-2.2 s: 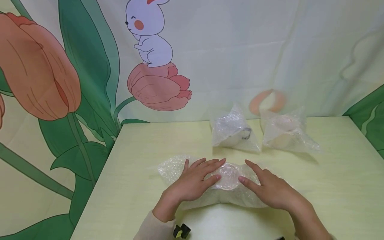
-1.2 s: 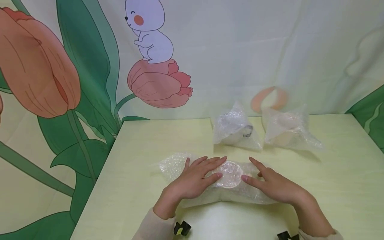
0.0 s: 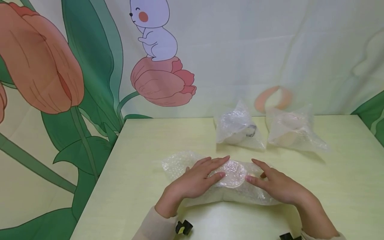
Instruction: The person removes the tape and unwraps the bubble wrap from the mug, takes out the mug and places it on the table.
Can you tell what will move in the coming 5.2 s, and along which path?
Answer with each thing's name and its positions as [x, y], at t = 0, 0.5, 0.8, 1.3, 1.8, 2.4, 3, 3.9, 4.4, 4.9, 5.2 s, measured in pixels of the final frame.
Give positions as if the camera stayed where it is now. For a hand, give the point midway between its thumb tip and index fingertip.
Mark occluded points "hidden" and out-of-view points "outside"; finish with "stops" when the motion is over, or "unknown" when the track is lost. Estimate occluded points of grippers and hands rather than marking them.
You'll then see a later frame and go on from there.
left hand: [219, 160] [219, 160] [220, 161] [220, 161] [220, 161] [218, 161] [217, 159] [215, 157] [214, 159] [211, 160] [206, 161]
right hand: [238, 164] [238, 163] [238, 163] [237, 161] [235, 161] [233, 165] [232, 167] [235, 176] [232, 173] stops

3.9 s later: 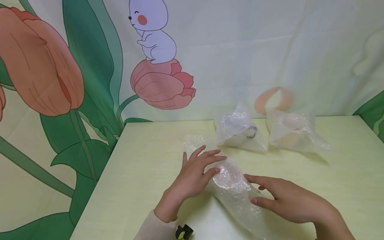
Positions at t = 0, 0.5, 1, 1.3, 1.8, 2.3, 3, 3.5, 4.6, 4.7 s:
clear bubble wrap sheet: [228, 188] [228, 189] [228, 190] [228, 190] [227, 193] [226, 195] [226, 198] stops
left hand: [215, 159] [214, 161] [211, 161] [206, 163] [197, 177] [198, 179] [200, 197] [197, 201] stops

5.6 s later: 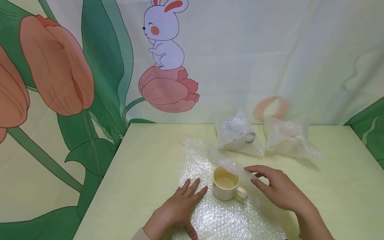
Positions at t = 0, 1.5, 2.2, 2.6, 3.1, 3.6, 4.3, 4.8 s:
right hand: [237, 169] [253, 168] [232, 168] [232, 171] [233, 169] [233, 168] [235, 172] [236, 173]

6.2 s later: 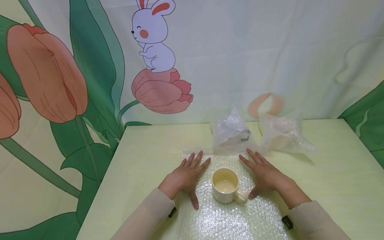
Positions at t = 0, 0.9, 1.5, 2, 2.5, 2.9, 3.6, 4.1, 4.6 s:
left hand: [199, 175] [200, 175] [200, 175] [199, 178] [198, 179] [201, 180] [214, 181] stops
right hand: [235, 170] [235, 169] [235, 169] [235, 169] [236, 172] [235, 174] [231, 189] [229, 197] [229, 195]

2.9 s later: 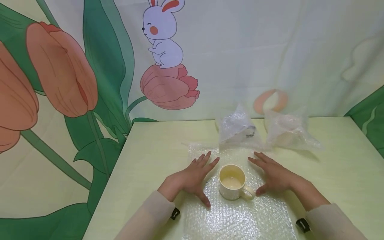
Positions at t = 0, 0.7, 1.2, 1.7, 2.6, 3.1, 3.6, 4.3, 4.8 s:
cream mug: [233, 182] [233, 182] [232, 182] [232, 181] [226, 173] [213, 163] [203, 155] [190, 146] [184, 141]
left hand: [208, 174] [221, 175] [222, 177] [222, 176] [217, 169] [210, 160] [200, 151] [188, 144] [183, 139]
right hand: [241, 169] [238, 183] [236, 190] [236, 188] [229, 180] [219, 171] [212, 159] [206, 149] [201, 146]

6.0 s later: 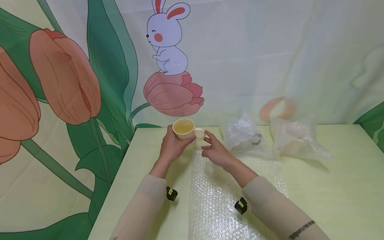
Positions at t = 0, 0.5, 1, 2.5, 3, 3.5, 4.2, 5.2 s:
left hand: [182, 129] [182, 126] [182, 126] [182, 130] [179, 128] [178, 130] [192, 135] [218, 130]
right hand: [198, 139] [197, 135] [197, 134] [196, 138] [195, 137] [195, 140] [202, 147] [241, 129]

